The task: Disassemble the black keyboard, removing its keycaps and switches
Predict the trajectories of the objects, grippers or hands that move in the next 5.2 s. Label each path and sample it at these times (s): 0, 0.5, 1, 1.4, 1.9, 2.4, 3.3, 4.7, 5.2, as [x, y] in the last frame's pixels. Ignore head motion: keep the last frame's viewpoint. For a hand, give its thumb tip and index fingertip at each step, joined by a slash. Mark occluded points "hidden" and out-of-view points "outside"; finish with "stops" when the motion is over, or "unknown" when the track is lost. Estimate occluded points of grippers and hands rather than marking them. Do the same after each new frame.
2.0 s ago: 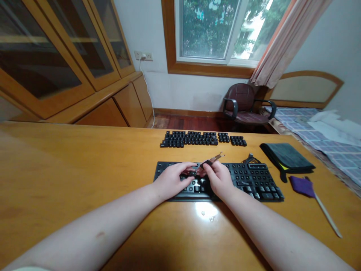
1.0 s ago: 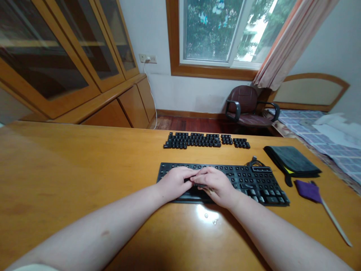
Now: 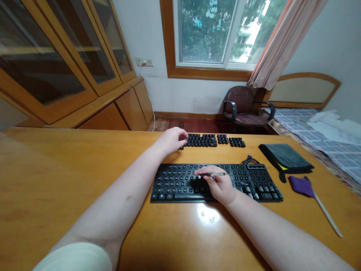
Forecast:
wire keycap puller: [208, 175] [207, 174] [206, 175] [206, 175] [205, 174] [200, 171] [206, 174] [203, 170] [209, 173]
black keycap: [186, 140] [186, 151] [186, 148] [185, 148] [184, 147] [182, 148] hidden hidden hidden
black keycap: hidden hidden hidden hidden hidden hidden [197, 186] [190, 180] [193, 181]
left hand: [186, 143]/[187, 141] [188, 153]/[189, 152] [187, 149]/[188, 148] [186, 149]/[188, 147] [186, 149]/[188, 145] [199, 194]/[196, 180] [200, 190]/[200, 186] [195, 181]/[199, 172] [197, 179]/[197, 177]
right hand: [205, 176]/[198, 176] [203, 176]/[196, 175] [201, 177]/[194, 176] [201, 177]/[194, 177] [201, 176]/[195, 176] [197, 175]/[197, 176] [202, 175]/[201, 180] [200, 172]/[195, 175] [208, 175]/[201, 176]

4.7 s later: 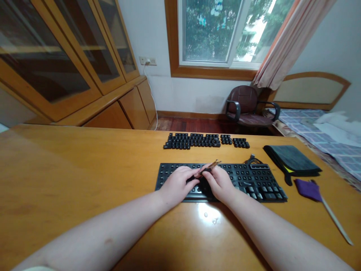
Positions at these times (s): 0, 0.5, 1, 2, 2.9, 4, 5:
wire keycap puller: [206, 170] [212, 173] [208, 179] [213, 171] stops
black keycap: [193, 179] [196, 181] [196, 170] [192, 148] stops
left hand: [198, 181]/[202, 172] [201, 179]/[201, 177] [196, 168]/[198, 166] [195, 150]/[196, 148] [196, 149]/[195, 148] stops
right hand: [204, 172]/[198, 174] [211, 175]/[205, 176] [207, 181]/[201, 184] [210, 172]/[205, 173] stops

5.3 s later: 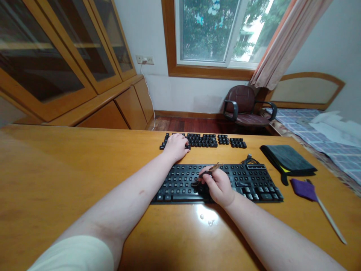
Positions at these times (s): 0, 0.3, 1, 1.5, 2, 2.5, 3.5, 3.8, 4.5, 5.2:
wire keycap puller: [207, 173] [207, 173] [207, 174] [222, 161] [204, 172] [198, 176] [204, 174] [203, 176] [205, 183] [200, 190]
black keyboard: [217, 184] [217, 184] [217, 184] [217, 184] [213, 185] [208, 188] stops
black keycap: hidden hidden hidden hidden hidden hidden [191, 187] [189, 184] [190, 188] [187, 179]
left hand: [189, 151]/[187, 146] [189, 150]/[187, 147] [189, 150]/[187, 146] [192, 154]/[189, 149] [186, 208]/[187, 198] [194, 203]/[194, 190] [193, 192]/[196, 186] [191, 188]/[194, 180] [195, 188]/[191, 184] [190, 179]/[188, 178]
right hand: [205, 175]/[199, 175] [204, 174]/[199, 176] [205, 175]/[200, 176] [220, 163]/[218, 160] [202, 173]/[201, 175] [195, 179]/[194, 184] [199, 175]/[197, 181] [199, 177]/[194, 181] [201, 185]/[195, 187] [195, 194]/[190, 194]

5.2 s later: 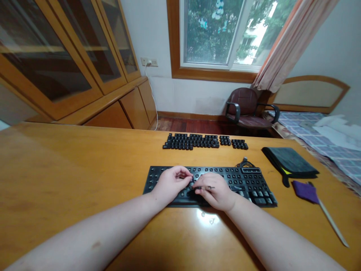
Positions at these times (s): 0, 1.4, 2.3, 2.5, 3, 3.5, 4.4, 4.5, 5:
wire keycap puller: [202, 188] [209, 175] [210, 176] [209, 176] [209, 175] [208, 175] [203, 175] [205, 173] [203, 184]
black keycap: [190, 178] [196, 150] [195, 147] [194, 147] [195, 147] [195, 148] [196, 149] hidden hidden
left hand: [192, 177]/[190, 177] [198, 152]/[198, 150] [196, 149]/[196, 148] [195, 149]/[195, 148] [194, 149]/[195, 148] [195, 150]/[195, 147] [202, 200]/[201, 186] [203, 201]/[201, 187] [203, 199]/[199, 193]
right hand: [197, 191]/[193, 191] [204, 176]/[200, 179] [203, 176]/[199, 179] [203, 176]/[199, 179] [203, 177]/[199, 180] [202, 177]/[198, 179] [200, 178]/[200, 183] [201, 176]/[202, 184] [199, 188]/[198, 192]

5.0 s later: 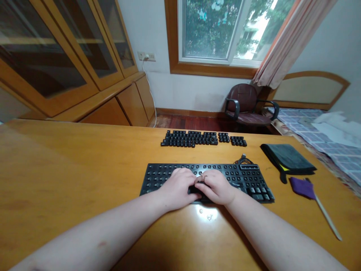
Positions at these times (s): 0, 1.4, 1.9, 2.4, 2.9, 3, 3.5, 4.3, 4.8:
wire keycap puller: [201, 181] [208, 168] [206, 165] [208, 164] [208, 165] [208, 165] [216, 162] stops
black keycap: hidden [191, 176] [194, 176] [198, 178] [197, 180] [196, 180] [185, 168] [198, 147] [197, 144]
left hand: [201, 195]/[196, 190] [196, 181]/[198, 168] [196, 182]/[198, 166] [198, 182]/[203, 174] [198, 183]/[201, 179] [198, 184]/[202, 181] [191, 170]/[193, 163] [198, 150]/[199, 148] [199, 148]/[198, 145]
right hand: [196, 186]/[196, 189] [204, 168]/[200, 174] [201, 167]/[201, 174] [202, 164]/[203, 171] [202, 164]/[203, 170] [202, 164]/[202, 170] [210, 159]/[209, 165] [212, 160]/[210, 166] [210, 161]/[210, 169]

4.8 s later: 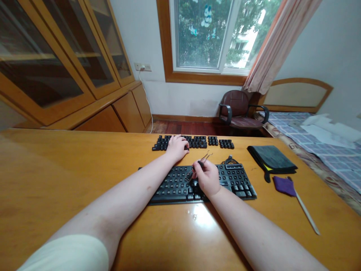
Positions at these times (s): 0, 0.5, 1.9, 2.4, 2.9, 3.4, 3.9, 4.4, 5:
wire keycap puller: [200, 165] [198, 166] [211, 159] [188, 171] [186, 184] [190, 175] [192, 167] [190, 172] [195, 172]
black keyboard: [195, 184] [195, 184] [193, 184] [188, 186] stops
black keycap: hidden hidden hidden [184, 192] [182, 190] [180, 187] [182, 180] [178, 178] [174, 170]
left hand: [189, 152]/[188, 149] [188, 152]/[187, 149] [189, 187]/[184, 185] [182, 202]/[178, 193] [184, 196]/[187, 189] [184, 192]/[187, 188] [182, 184]/[183, 177] [180, 182]/[182, 176] [178, 172]/[175, 169]
right hand: [195, 163]/[195, 171] [193, 164]/[193, 170] [206, 157]/[205, 157] [184, 174]/[183, 177] [180, 190]/[180, 189] [185, 178]/[185, 183] [191, 163]/[191, 168] [188, 172]/[184, 175] [192, 171]/[188, 174]

